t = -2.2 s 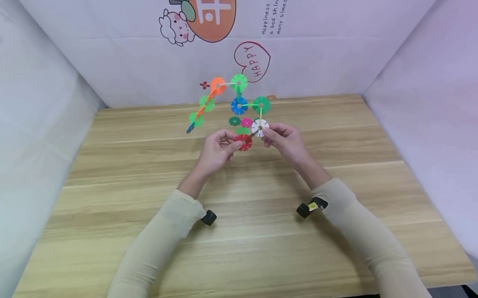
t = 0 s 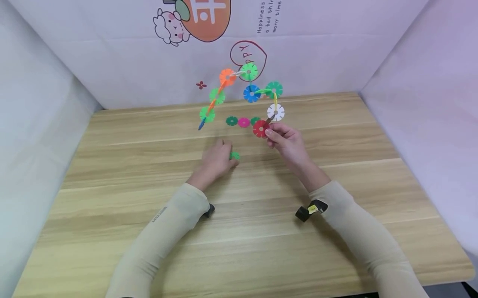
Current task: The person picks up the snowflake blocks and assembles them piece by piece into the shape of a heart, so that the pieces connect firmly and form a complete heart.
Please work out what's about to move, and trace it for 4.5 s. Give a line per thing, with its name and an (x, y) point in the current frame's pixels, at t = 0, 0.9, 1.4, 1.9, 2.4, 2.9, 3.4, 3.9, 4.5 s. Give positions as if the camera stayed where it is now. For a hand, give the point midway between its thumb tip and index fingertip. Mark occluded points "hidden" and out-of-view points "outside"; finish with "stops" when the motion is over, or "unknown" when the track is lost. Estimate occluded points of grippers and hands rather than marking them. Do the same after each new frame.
multicolored snowflake block chain: (252, 94) (247, 94) (242, 96) (240, 98) (242, 95) (243, 96) (248, 98) (260, 93) (270, 87)
light green snowflake block: (235, 155) (244, 146) (243, 141) (243, 140) (245, 139) (246, 135) (245, 137) (253, 135) (261, 129)
left hand: (240, 157) (246, 149) (247, 146) (246, 145) (249, 143) (248, 140) (248, 140) (250, 150) (260, 134)
right hand: (271, 130) (267, 130) (262, 132) (260, 133) (260, 131) (258, 130) (258, 133) (271, 130) (278, 126)

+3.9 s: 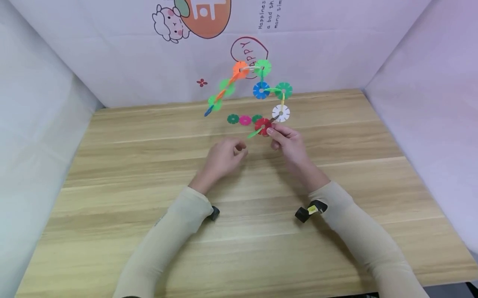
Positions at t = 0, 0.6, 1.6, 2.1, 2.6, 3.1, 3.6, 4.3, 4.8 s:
multicolored snowflake block chain: (261, 90) (271, 85) (254, 89) (257, 89) (259, 83) (259, 85) (252, 84) (252, 79) (262, 77)
light green snowflake block: (255, 133) (263, 127) (252, 131) (253, 132) (251, 129) (251, 131) (251, 132) (257, 124) (263, 123)
pink snowflake block: (245, 120) (245, 120) (238, 156) (237, 152) (238, 138) (239, 138) (241, 139) (247, 132) (253, 130)
left hand: (251, 149) (261, 132) (242, 159) (242, 149) (241, 141) (242, 140) (244, 141) (249, 135) (256, 134)
right hand: (272, 129) (280, 124) (269, 126) (271, 127) (270, 126) (268, 128) (266, 125) (259, 135) (264, 133)

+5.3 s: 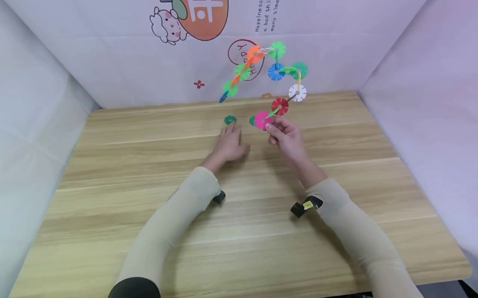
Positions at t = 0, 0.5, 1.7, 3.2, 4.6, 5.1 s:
multicolored snowflake block chain: (276, 72) (273, 73) (265, 80) (260, 83) (286, 75) (284, 75)
light green snowflake block: (273, 113) (270, 113) (266, 120) (261, 120) (289, 116) (287, 116)
pink snowflake block: (263, 121) (261, 121) (258, 128) (252, 130) (279, 124) (278, 124)
dark green snowflake block: (230, 120) (237, 133) (240, 143) (244, 139) (271, 133) (269, 134)
left hand: (250, 134) (248, 143) (240, 146) (245, 146) (261, 132) (263, 133)
right hand: (271, 123) (269, 124) (266, 130) (261, 132) (288, 128) (287, 128)

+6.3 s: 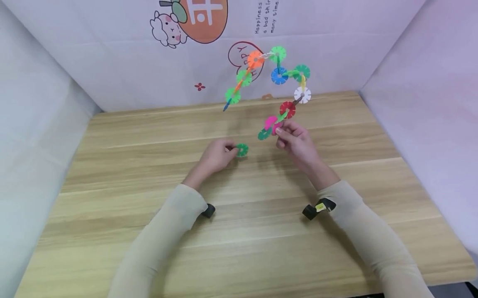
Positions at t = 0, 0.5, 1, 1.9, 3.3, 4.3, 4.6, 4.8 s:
multicolored snowflake block chain: (279, 76) (269, 75) (266, 73) (266, 76) (245, 79) (239, 76) stops
light green snowflake block: (282, 118) (273, 118) (270, 115) (269, 117) (267, 117) (264, 115) stops
pink snowflake block: (273, 125) (264, 125) (261, 124) (260, 125) (262, 128) (261, 126) (259, 124) (257, 123)
dark green snowflake block: (264, 134) (257, 134) (253, 132) (253, 135) (260, 139) (259, 137) (257, 135) (255, 134)
green snowflake block: (242, 150) (240, 143) (239, 142) (246, 142) (256, 149) (255, 147) (254, 145) (253, 143)
left hand: (243, 152) (242, 146) (242, 146) (248, 147) (220, 131) (222, 128) (223, 127) (226, 127)
right hand: (281, 128) (274, 128) (270, 126) (269, 128) (271, 129) (263, 142) stops

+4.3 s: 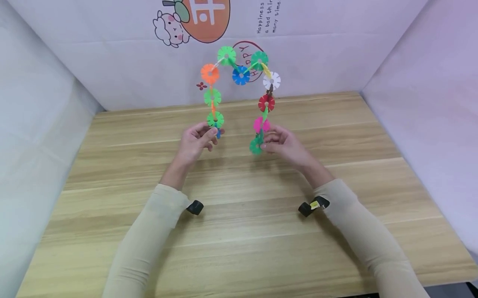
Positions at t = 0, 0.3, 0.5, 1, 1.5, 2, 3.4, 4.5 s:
multicolored snowflake block chain: (240, 75) (240, 73) (240, 74) (235, 70) (237, 67) (237, 68) (229, 75) (230, 95)
light green snowflake block: (265, 114) (264, 112) (263, 112) (256, 107) (258, 105) (259, 105) (254, 109) (251, 123)
pink snowflake block: (262, 125) (260, 123) (259, 122) (253, 118) (254, 117) (254, 116) (251, 119) (246, 133)
dark green snowflake block: (261, 137) (259, 134) (257, 133) (249, 129) (248, 127) (249, 126) (245, 130) (241, 142)
green snowflake block: (257, 146) (256, 144) (254, 142) (244, 138) (242, 137) (242, 134) (239, 139) (235, 149)
left hand: (224, 127) (225, 126) (228, 126) (234, 126) (237, 123) (238, 122) (221, 123) (220, 135)
right hand: (265, 141) (265, 143) (263, 144) (253, 142) (252, 141) (252, 139) (249, 144) (258, 133)

